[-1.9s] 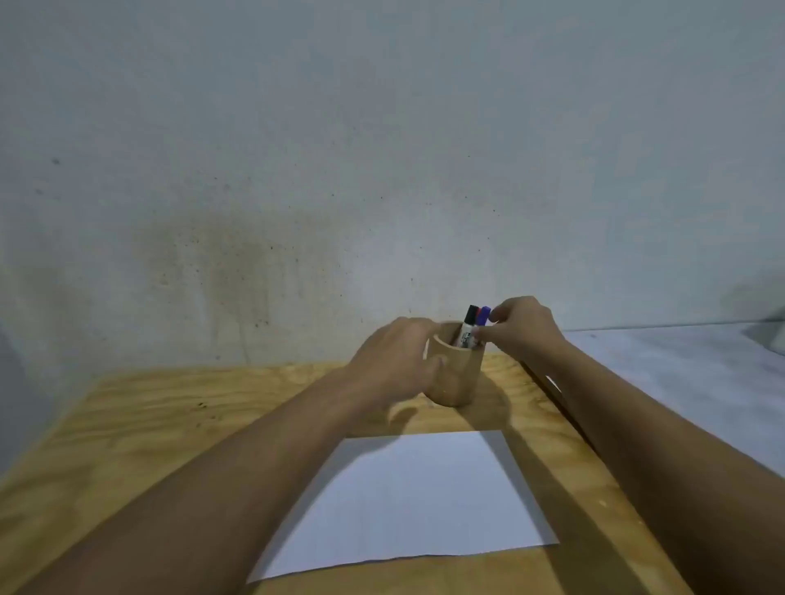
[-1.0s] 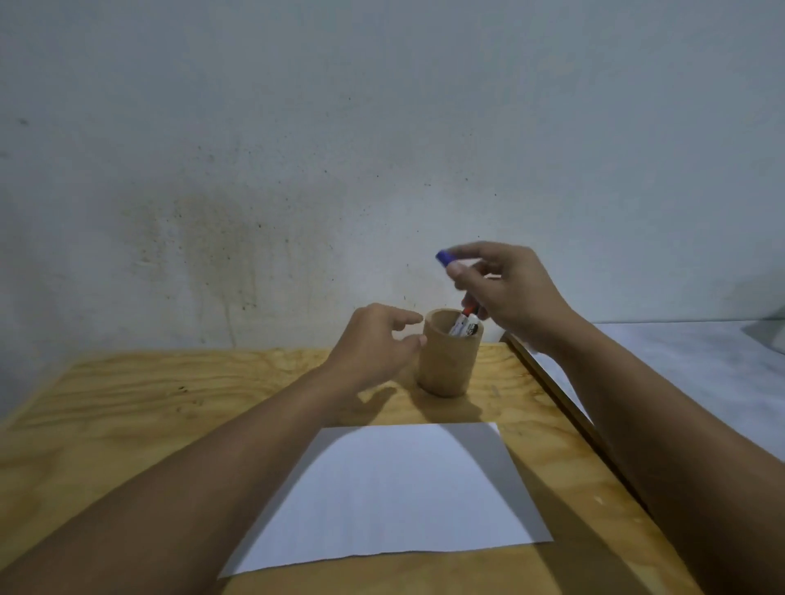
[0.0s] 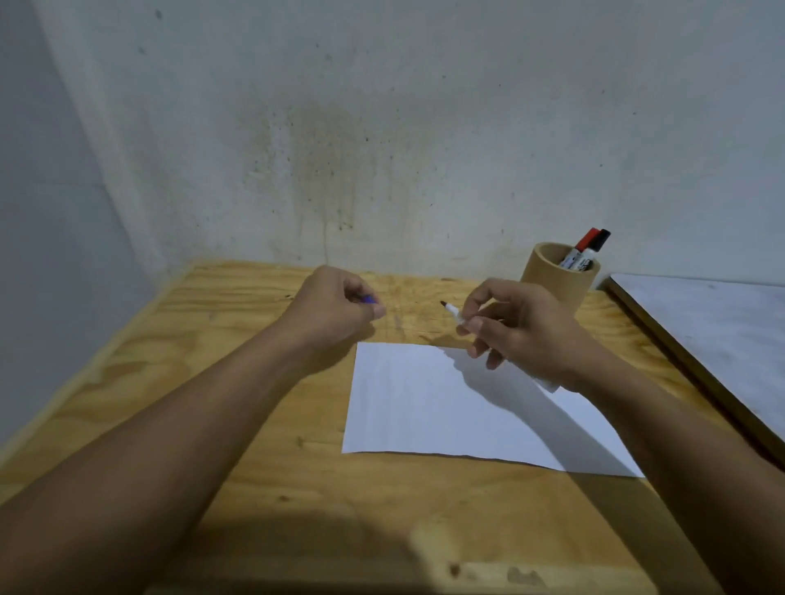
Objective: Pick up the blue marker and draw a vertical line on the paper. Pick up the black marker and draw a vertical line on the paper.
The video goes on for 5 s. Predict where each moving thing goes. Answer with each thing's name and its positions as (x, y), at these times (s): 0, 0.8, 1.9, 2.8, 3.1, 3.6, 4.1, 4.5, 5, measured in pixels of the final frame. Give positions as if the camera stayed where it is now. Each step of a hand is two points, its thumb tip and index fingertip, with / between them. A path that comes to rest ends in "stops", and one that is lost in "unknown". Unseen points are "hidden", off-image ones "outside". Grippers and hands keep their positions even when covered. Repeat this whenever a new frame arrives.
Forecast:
blue whiteboard marker: (497, 345) (427, 302) (418, 316) (443, 295) (464, 284) (493, 282) (528, 271) (617, 186) (602, 245)
blue marker cap: (369, 299) (342, 324) (342, 324) (346, 323) (371, 295) (417, 296) (455, 283) (540, 252) (632, 218)
black marker cap: (600, 239) (600, 239) (600, 239) (600, 239) (600, 239) (600, 239) (600, 239) (600, 239) (617, 198)
left hand: (381, 310)/(381, 314) (367, 367)/(359, 347) (370, 379)/(367, 349) (355, 327)/(361, 314) (364, 301)/(366, 292) (408, 300)/(412, 291) (449, 286)/(444, 279) (530, 291)/(531, 256) (540, 303)/(554, 251)
right hand: (469, 321)/(466, 324) (390, 313)/(388, 323) (378, 335)/(384, 331) (400, 306)/(407, 301) (432, 285)/(438, 283) (455, 284)/(461, 281) (489, 271)/(487, 276) (627, 193)/(610, 214) (591, 237)/(612, 213)

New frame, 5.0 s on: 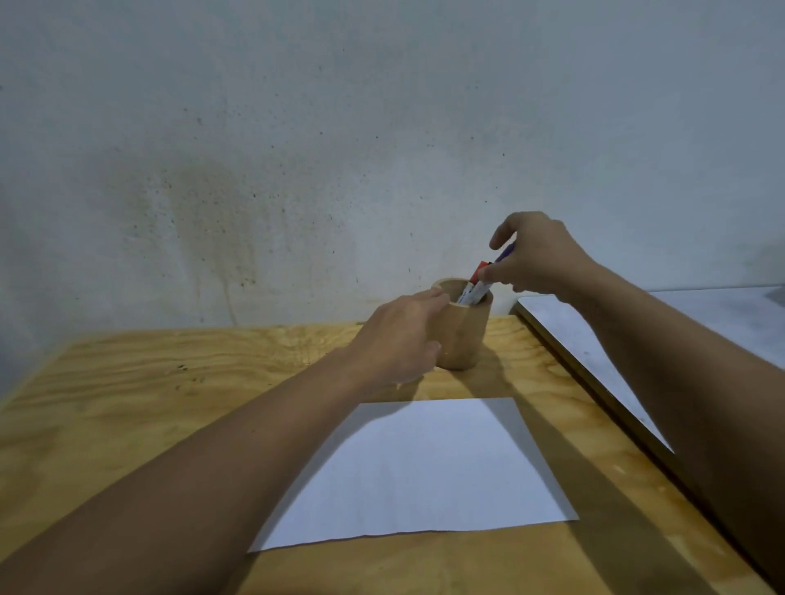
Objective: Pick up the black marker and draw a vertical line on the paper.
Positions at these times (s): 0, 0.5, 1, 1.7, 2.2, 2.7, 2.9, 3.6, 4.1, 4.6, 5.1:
blue marker cap: (507, 253) (495, 264) (484, 276) stops
black whiteboard marker: (481, 287) (479, 288) (505, 159) (338, 353) (343, 382) (319, 321) (308, 355) (314, 377) stops
black marker cap: (492, 236) (494, 190) (498, 132) (304, 338) (269, 365) (239, 389) (234, 395) stops
left hand: (438, 343)/(447, 289) (428, 346)/(444, 290) (437, 325)/(435, 271) (302, 339)/(310, 333) (245, 387)/(247, 387) (245, 393)/(232, 365) (262, 440)/(251, 420) (262, 443)/(251, 418) (251, 476)/(257, 437) stops
right hand: (476, 274)/(492, 248) (479, 279)/(488, 286) (503, 145)/(497, 141) (324, 347)/(348, 334) (318, 351)/(313, 357) (290, 353)/(285, 350) (273, 380)/(279, 386) (278, 405)/(282, 401) (278, 406)/(279, 404) (278, 404)/(280, 401) (278, 409)/(281, 408)

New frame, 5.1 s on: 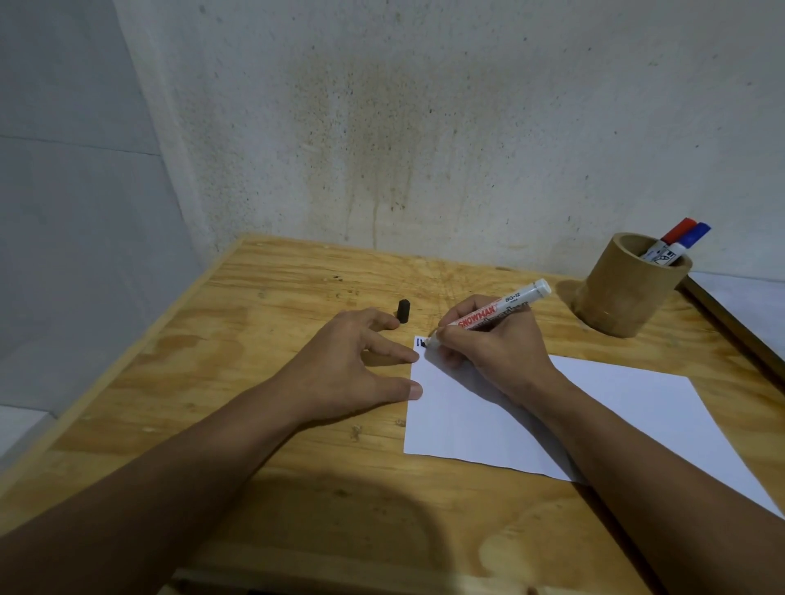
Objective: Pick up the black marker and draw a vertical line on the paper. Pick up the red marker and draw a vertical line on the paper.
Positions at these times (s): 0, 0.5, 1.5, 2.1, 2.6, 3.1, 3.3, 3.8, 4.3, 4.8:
black whiteboard marker: (488, 313) (517, 288) (607, 248) (751, 200) (723, 227) (705, 235) (698, 237) (683, 244) stops
black marker cap: (402, 310) (403, 307) (507, 264) (660, 251) (770, 190) (736, 208) (723, 215) (695, 230) stops
red marker: (665, 242) (665, 242) (665, 242) (665, 242) (665, 242) (655, 237) (655, 230) (746, 159) (610, 260) (544, 278)
red marker cap: (678, 229) (678, 229) (678, 229) (678, 229) (678, 229) (671, 217) (670, 201) (710, 95) (545, 223) (434, 270)
left hand: (424, 387)/(423, 355) (411, 316)/(408, 280) (495, 273)/(503, 261) (618, 270)/(597, 241) (636, 305)/(648, 248) (609, 301)/(637, 242) (605, 302)/(638, 243) (640, 240)/(624, 194) (539, 229)/(549, 216) (435, 256)/(431, 271)
right hand: (441, 333)/(444, 333) (462, 297)/(471, 289) (569, 243)/(568, 248) (732, 187)/(693, 206) (715, 205)/(722, 194) (654, 233)/(665, 234) (651, 215)/(664, 215) (731, 104)/(706, 91) (576, 229)/(565, 240) (523, 265)/(525, 262)

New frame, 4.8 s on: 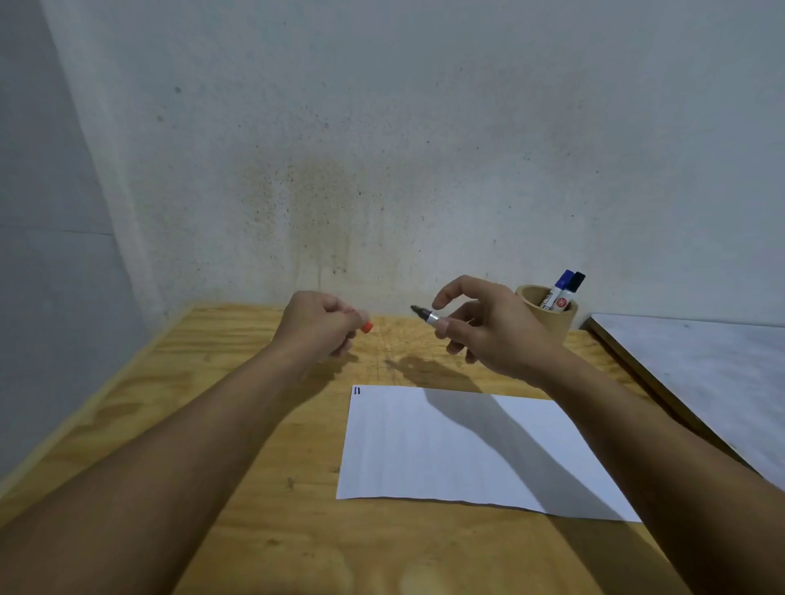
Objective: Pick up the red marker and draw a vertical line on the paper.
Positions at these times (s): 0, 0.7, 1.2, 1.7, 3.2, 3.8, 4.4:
red marker: (451, 329) (422, 316) (418, 361) (415, 360) (449, 318) (492, 316) (587, 277)
red marker cap: (365, 326) (337, 358) (335, 360) (335, 360) (360, 331) (423, 328) (529, 301)
left hand: (365, 314)/(363, 327) (352, 377)/(339, 364) (363, 416)/(358, 392) (366, 414)/(360, 393) (355, 337)/(356, 327) (415, 336)/(416, 322) (532, 320)/(502, 316)
right hand: (434, 319)/(436, 316) (388, 340)/(383, 344) (378, 378)/(385, 376) (376, 378)/(380, 379) (419, 315)/(426, 317) (459, 317)/(464, 319) (555, 270)/(533, 290)

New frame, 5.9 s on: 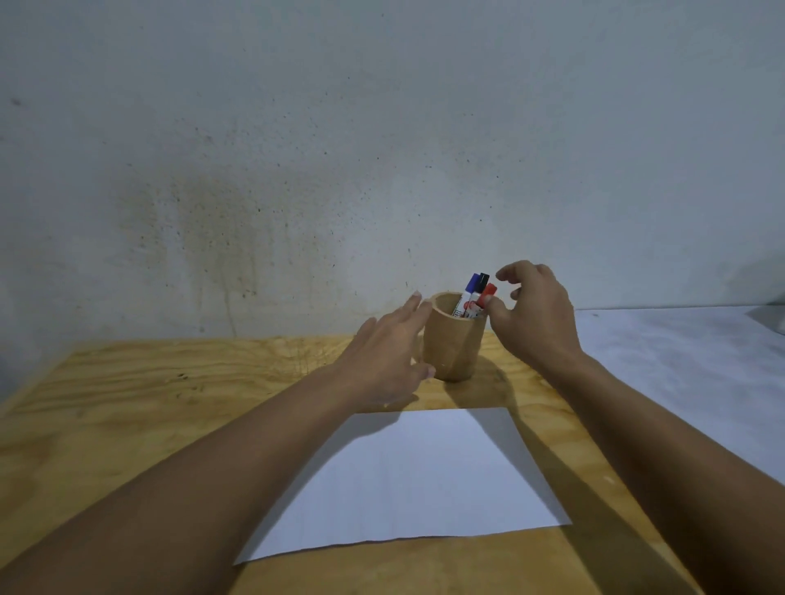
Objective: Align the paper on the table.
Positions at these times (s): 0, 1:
left hand: (436, 368)/(431, 294) (329, 481)/(314, 413)
right hand: (486, 294)/(496, 276) (406, 436)/(402, 417)

